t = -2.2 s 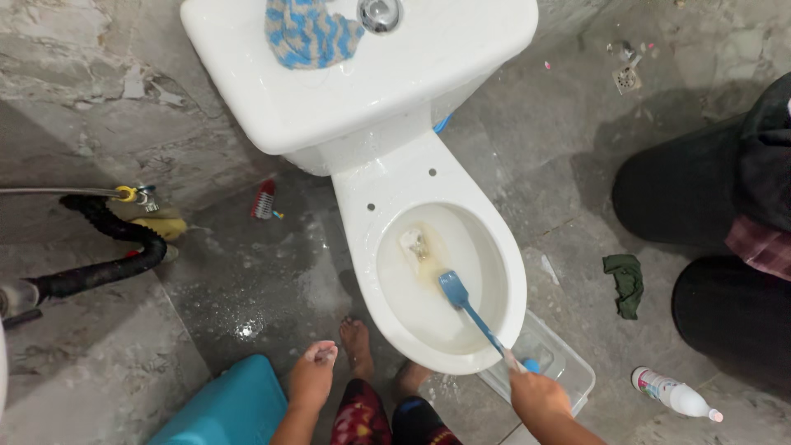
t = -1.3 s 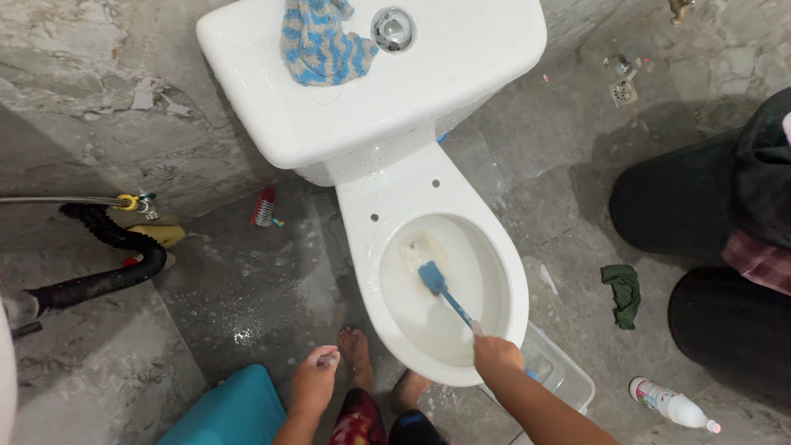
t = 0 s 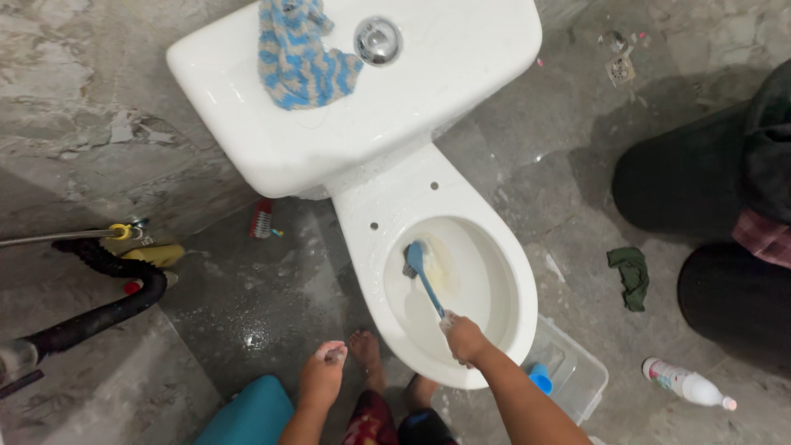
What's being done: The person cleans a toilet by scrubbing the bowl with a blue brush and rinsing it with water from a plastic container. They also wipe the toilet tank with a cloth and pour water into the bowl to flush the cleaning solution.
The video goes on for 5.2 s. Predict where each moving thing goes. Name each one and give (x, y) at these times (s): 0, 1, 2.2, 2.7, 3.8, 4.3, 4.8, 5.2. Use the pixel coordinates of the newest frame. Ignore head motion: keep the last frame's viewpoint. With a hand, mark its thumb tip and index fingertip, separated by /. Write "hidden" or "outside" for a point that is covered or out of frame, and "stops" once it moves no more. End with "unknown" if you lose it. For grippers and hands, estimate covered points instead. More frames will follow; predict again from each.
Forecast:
blue toilet brush: (433, 294) (475, 358) (425, 315) (414, 320) (525, 331) (530, 360) (529, 385) (513, 398)
left hand: (342, 349)/(339, 346) (336, 356)/(334, 352) (338, 362)/(335, 358) (336, 358)/(333, 355) (352, 368)/(348, 365) (364, 371)/(360, 367) (375, 387)/(369, 382) (370, 394)/(366, 389)
right hand: (443, 323)/(447, 313) (527, 395)/(518, 388) (455, 348)/(445, 354) (421, 351)/(409, 357) (578, 355)/(576, 358) (571, 400)/(568, 398) (572, 413)/(577, 415) (558, 436)/(554, 429)

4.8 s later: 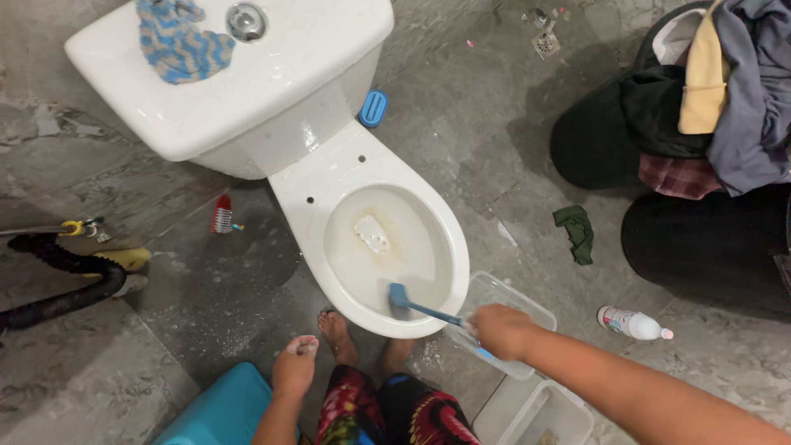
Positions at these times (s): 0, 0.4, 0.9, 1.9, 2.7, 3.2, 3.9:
blue toilet brush: (440, 315) (424, 327) (441, 334) (443, 347) (457, 336) (448, 340) (437, 352)
left hand: (316, 342)/(313, 341) (312, 349)/(310, 348) (309, 349)/(307, 348) (259, 316)/(259, 314) (248, 314)/(249, 313) (260, 299)/(259, 299) (270, 300)/(269, 300)
right hand: (475, 332)/(484, 337) (461, 352)/(462, 350) (480, 365)/(483, 364) (487, 404)/(486, 384) (499, 387)/(498, 368) (487, 382)/(489, 367) (475, 403)/(473, 384)

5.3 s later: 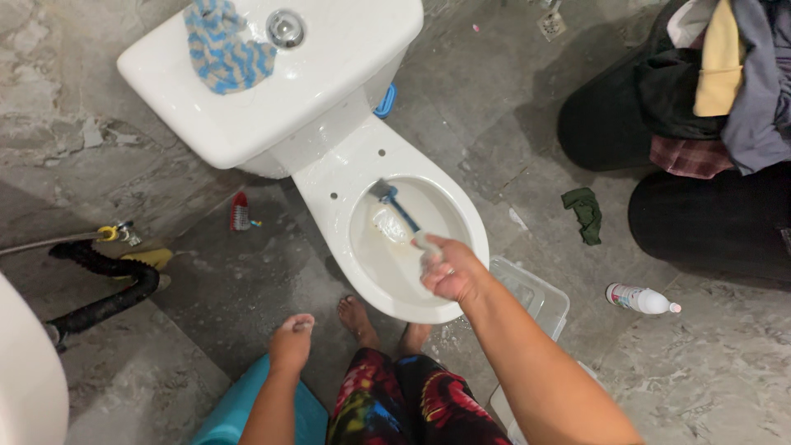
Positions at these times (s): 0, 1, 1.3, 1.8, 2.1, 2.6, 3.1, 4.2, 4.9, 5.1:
blue toilet brush: (409, 222) (400, 261) (492, 274) (446, 200) (480, 295) (296, 356) (168, 355) (185, 249) (163, 282) (163, 282)
left hand: (310, 318)/(309, 316) (327, 324)/(326, 323) (334, 333)/(333, 332) (344, 343)/(345, 342) (340, 343)/(339, 342) (307, 379)/(303, 370) (221, 363)/(193, 351) (242, 294)/(232, 289) (318, 330)/(310, 315) (376, 332)/(372, 316)
right hand: (428, 238)/(418, 246) (430, 283)/(429, 290) (548, 265)/(544, 263) (505, 211)/(502, 207) (530, 276)/(519, 270) (398, 327)/(385, 313) (210, 320)/(212, 324) (217, 245)/(213, 241) (375, 335)/(374, 325) (454, 335)/(450, 324)

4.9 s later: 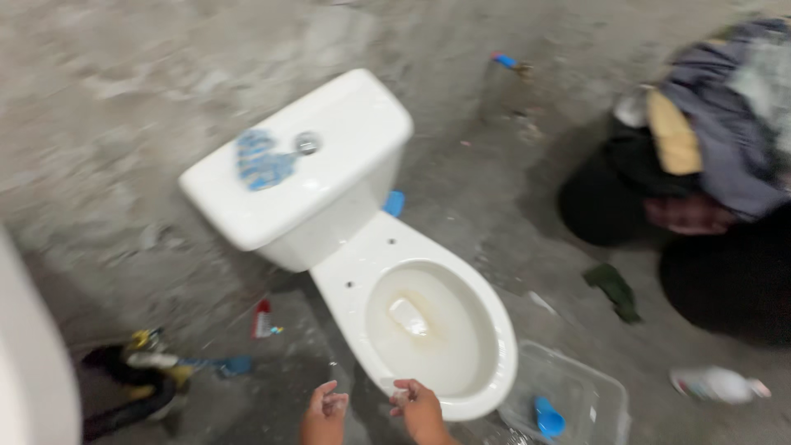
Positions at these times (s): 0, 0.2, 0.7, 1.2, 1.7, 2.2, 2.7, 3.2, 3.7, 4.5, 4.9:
blue plastic cup: (549, 419) (549, 419) (549, 419) (521, 389) (546, 384) (526, 380) (567, 172) (266, 4) (336, 18) (345, 94) (497, 183)
blue and grey striped cloth: (263, 161) (263, 161) (263, 161) (263, 161) (263, 161) (263, 161) (263, 161) (264, 158) (432, 117) (304, 126) (236, 171)
left hand: (342, 395)/(333, 381) (399, 384)/(393, 369) (540, 378)/(534, 366) (518, 363)/(517, 353) (513, 371)/(512, 364) (512, 371)/(511, 362) (524, 212)/(523, 208) (302, 152)/(255, 134) (362, 89)/(363, 77) (302, 139)/(304, 112) (272, 173)/(245, 152)
right hand: (400, 396)/(398, 386) (482, 385)/(476, 374) (573, 422)/(576, 409) (535, 397)/(531, 374) (553, 391)/(553, 367) (533, 386)/(531, 373) (573, 193)/(571, 153) (271, 32)/(266, 27) (346, 34)/(342, 28) (360, 116)/(351, 100) (501, 195)/(498, 188)

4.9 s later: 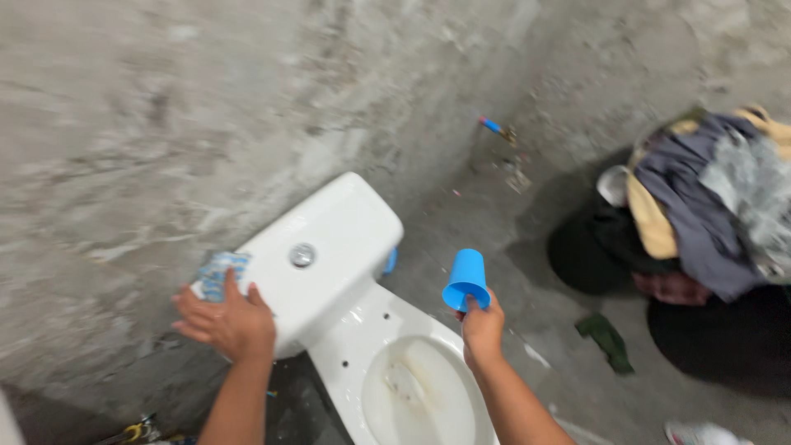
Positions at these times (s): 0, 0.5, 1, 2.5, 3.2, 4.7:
blue plastic cup: (466, 281) (536, 430) outside (412, 213) (535, 366) (482, 287)
blue and grey striped cloth: (221, 274) hidden hidden (251, 270) stops
left hand: (254, 285)/(229, 268) (549, 432)/(535, 396) (539, 443)/(542, 432) (378, 184)/(383, 180) (452, 286)/(454, 285) (436, 241)/(436, 237)
right hand: (469, 294)/(467, 284) (544, 438)/(534, 412) outside/(564, 428) (407, 224)/(392, 206) (531, 381)/(547, 352) (476, 296)/(475, 274)

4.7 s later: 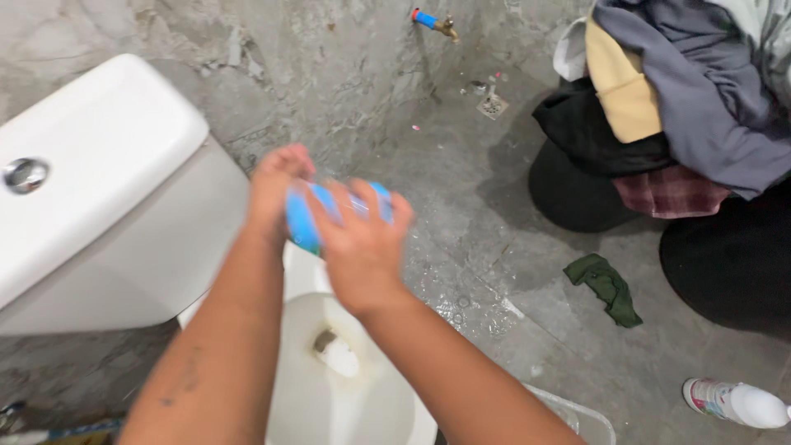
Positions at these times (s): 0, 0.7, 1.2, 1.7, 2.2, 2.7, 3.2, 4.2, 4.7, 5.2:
blue plastic cup: (336, 213) (486, 365) (503, 420) (498, 377) (236, 297) (442, 443) (527, 402) outside outside outside
left hand: (305, 157)/(307, 151) (316, 331)/(302, 313) (462, 397)/(455, 376) (458, 343)/(457, 333) (249, 277)/(255, 268) (394, 401)/(391, 412) (466, 437)/(471, 413) (426, 409)/(433, 405) (373, 419)/(375, 425) outside/(453, 411)
right hand: (334, 233)/(305, 187) (480, 379)/(500, 346) (507, 428)/(517, 414) (484, 387)/(508, 363) (233, 319)/(205, 286) outside/(440, 411) (524, 410)/(517, 393) outside/(422, 427) outside/(395, 430) outside

